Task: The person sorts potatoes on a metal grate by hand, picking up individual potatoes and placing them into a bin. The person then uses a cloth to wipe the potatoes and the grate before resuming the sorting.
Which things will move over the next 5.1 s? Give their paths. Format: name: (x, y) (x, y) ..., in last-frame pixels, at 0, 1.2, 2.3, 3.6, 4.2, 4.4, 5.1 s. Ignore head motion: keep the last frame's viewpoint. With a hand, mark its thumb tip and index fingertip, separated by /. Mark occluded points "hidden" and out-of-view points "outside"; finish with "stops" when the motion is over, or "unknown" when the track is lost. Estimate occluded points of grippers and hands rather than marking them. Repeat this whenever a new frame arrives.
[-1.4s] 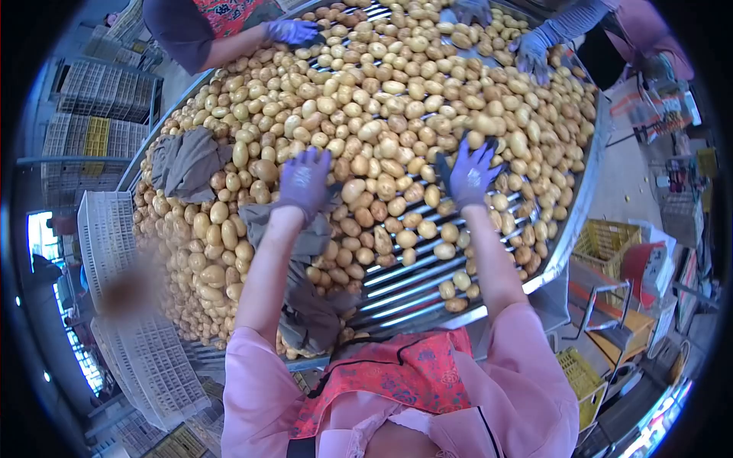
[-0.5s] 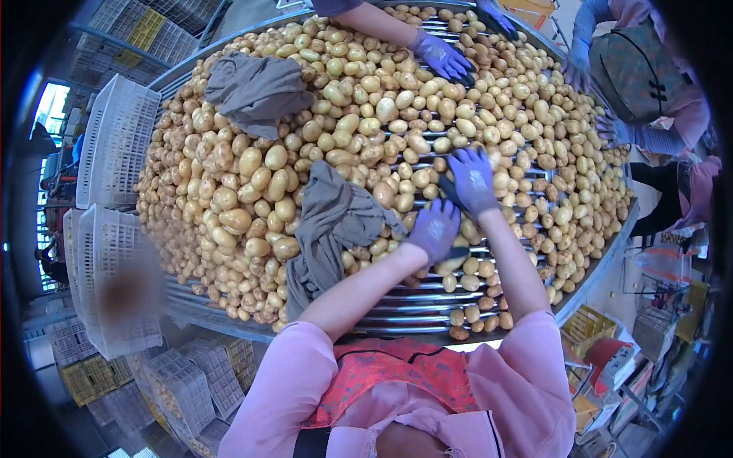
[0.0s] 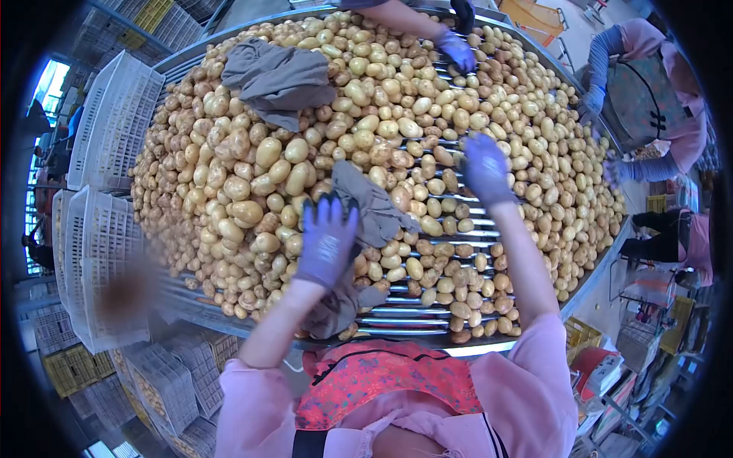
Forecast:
grey-brown cloth: (357, 235) (268, 243) (273, 249) stops
left hand: (347, 239)/(351, 206) (222, 212)/(210, 182) (418, 300)/(438, 285) (408, 267)/(404, 239) (384, 329)/(388, 314) (385, 323)/(388, 307) (366, 322)/(376, 306)
right hand: (467, 155)/(467, 144) (420, 160)/(413, 148) (506, 299)/(520, 281) (453, 219)/(457, 207) (401, 223)/(394, 214) (392, 213)/(389, 207) (400, 268)/(401, 259)

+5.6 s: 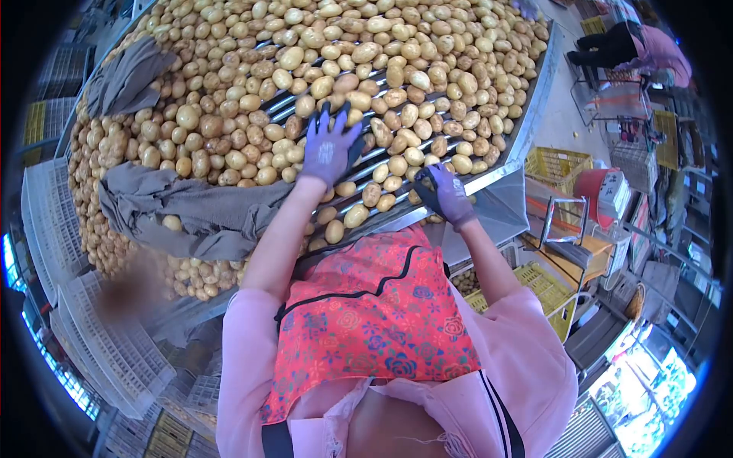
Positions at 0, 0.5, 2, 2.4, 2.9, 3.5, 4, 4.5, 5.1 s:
left hand: (350, 144)/(356, 124) (323, 217)/(318, 193) (422, 204)/(424, 164) (439, 144)/(458, 131) outside (353, 104)/(361, 80) (314, 59)/(301, 35) (337, 139)/(332, 118) (309, 77)/(296, 72)
right hand: (426, 178)/(429, 163) (404, 164)/(397, 151) (463, 217)/(473, 197) (503, 207)/(525, 206) (439, 31)/(467, 20) (375, 74)/(375, 57) (374, 19)/(363, 7) (382, 35)/(382, 29) (365, 105)/(358, 93)

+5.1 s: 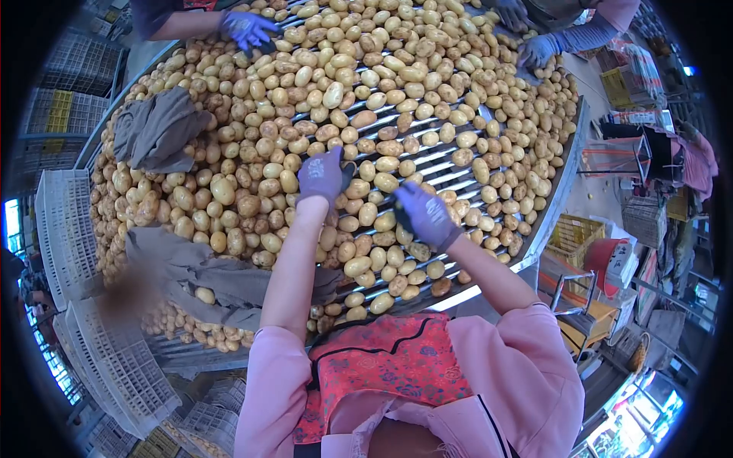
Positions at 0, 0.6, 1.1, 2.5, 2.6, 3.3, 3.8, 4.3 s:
handful of potatoes: hidden hidden hidden hidden hidden hidden (546, 324) (508, 348)
left hand: (350, 167)/(337, 156) (342, 267)/(335, 256) (384, 212)/(384, 199) (383, 305)/(382, 265) (380, 299)/(378, 264) (454, 318)/(459, 293) (436, 318)/(438, 280) (394, 296)/(398, 271)
right hand: (403, 206)/(398, 193) (386, 134)/(387, 126) (504, 347)/(500, 349) (491, 220)/(495, 210) (492, 217)/(496, 208) (434, 321)/(449, 289) (558, 326)/(556, 319) (505, 340)/(506, 336)

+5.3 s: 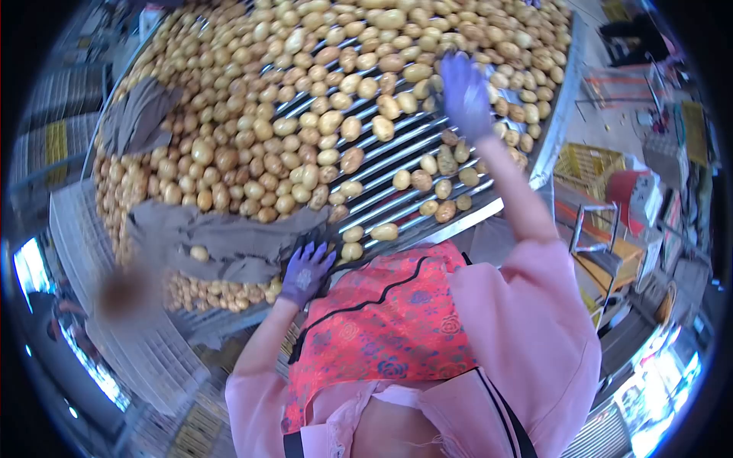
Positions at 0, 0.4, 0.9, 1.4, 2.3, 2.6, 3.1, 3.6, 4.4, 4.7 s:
handful of small brownish potatoes: hidden hidden hidden hidden hidden hidden (388, 115) (406, 134) (433, 165) (447, 186)
left hand: (321, 273)/(331, 252) (418, 203)/(430, 184) (242, 151)/(217, 133) (400, 200)/(409, 173) (386, 210)/(393, 183) (378, 205)/(375, 174) (322, 91)/(313, 82) (302, 150)/(300, 143) (385, 78)/(392, 69) (358, 77)/(359, 69)
right hand: (443, 86)/(444, 60) (475, 122)/(479, 99) (219, 118)/(212, 99) (381, 90)/(374, 59) (282, 103)/(265, 104) (277, 98)/(266, 96) (368, 119)/(374, 116) (320, 101)/(320, 96) (441, 151)/(421, 141) (416, 104)/(412, 82)

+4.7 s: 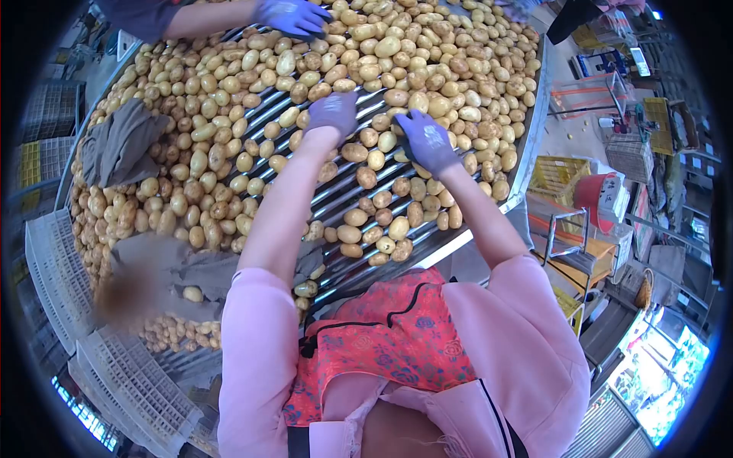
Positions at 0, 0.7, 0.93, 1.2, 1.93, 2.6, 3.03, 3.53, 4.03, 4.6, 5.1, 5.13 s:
grey-brown cloth: (200, 278) (200, 278) (200, 278) (200, 278) (200, 278) (216, 276) (174, 276) (162, 282) stops
handful of small brownish potatoes: (439, 213) (464, 249) (561, 258) (570, 242) hidden hidden hidden hidden hidden hidden hidden hidden
left hand: (350, 111)/(350, 102) (408, 263)/(410, 232) (374, 276)/(378, 259) (387, 269)/(392, 252) (424, 183)/(429, 159) (304, 282)/(298, 252) (176, 309)/(166, 308) (278, 270)/(279, 254) (307, 229)/(310, 223) (328, 255)/(326, 249) (241, 318)/(245, 302) (234, 319)/(236, 303)
right hand: (407, 137)/(403, 116) (473, 237)/(463, 235) (575, 261)/(568, 246) (565, 242)/(559, 231) (509, 247)/(529, 243) (441, 121)/(459, 102) (444, 161)/(445, 143) (398, 219)/(392, 206) (503, 279)/(510, 269) (441, 203)/(434, 194) (247, 259)/(233, 256) (247, 257)/(233, 253)

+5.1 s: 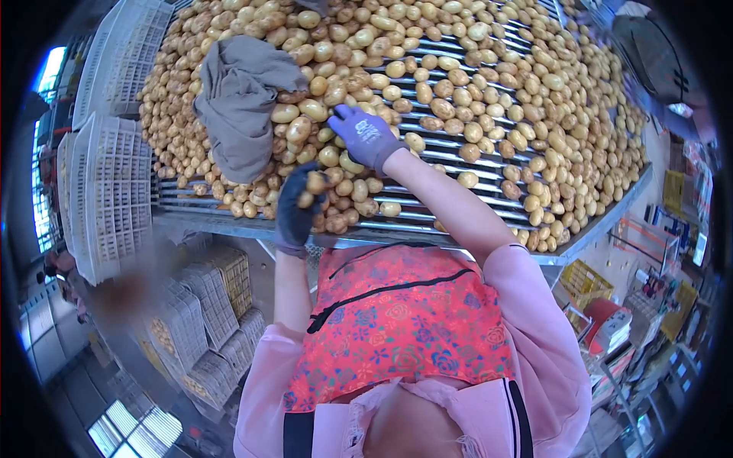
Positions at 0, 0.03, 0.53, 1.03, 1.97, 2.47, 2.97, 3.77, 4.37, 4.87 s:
handful of small yellow potatoes: hidden hidden hidden (443, 198) (477, 207) (571, 337) hidden hidden hidden hidden
large yellow potato: hidden hidden hidden hidden hidden hidden hidden hidden (474, 190) (579, 387)
left hand: (310, 177)/(323, 169) (300, 175)/(308, 165) (446, 178)/(451, 165) (404, 181)/(394, 148) (382, 173)/(375, 160) (464, 194)/(479, 178) (456, 206)/(467, 169) (356, 199)/(356, 169) (423, 177)/(439, 156) (385, 186)/(395, 158)
right hand: (350, 137)/(338, 126) (350, 135)/(340, 124) (513, 173)/(505, 149) (452, 179)/(440, 175) (467, 206)/(481, 186) (582, 345)/(576, 336) (510, 322)/(522, 309) (506, 137)/(514, 120) (468, 204)/(468, 174) (577, 374)/(589, 393)

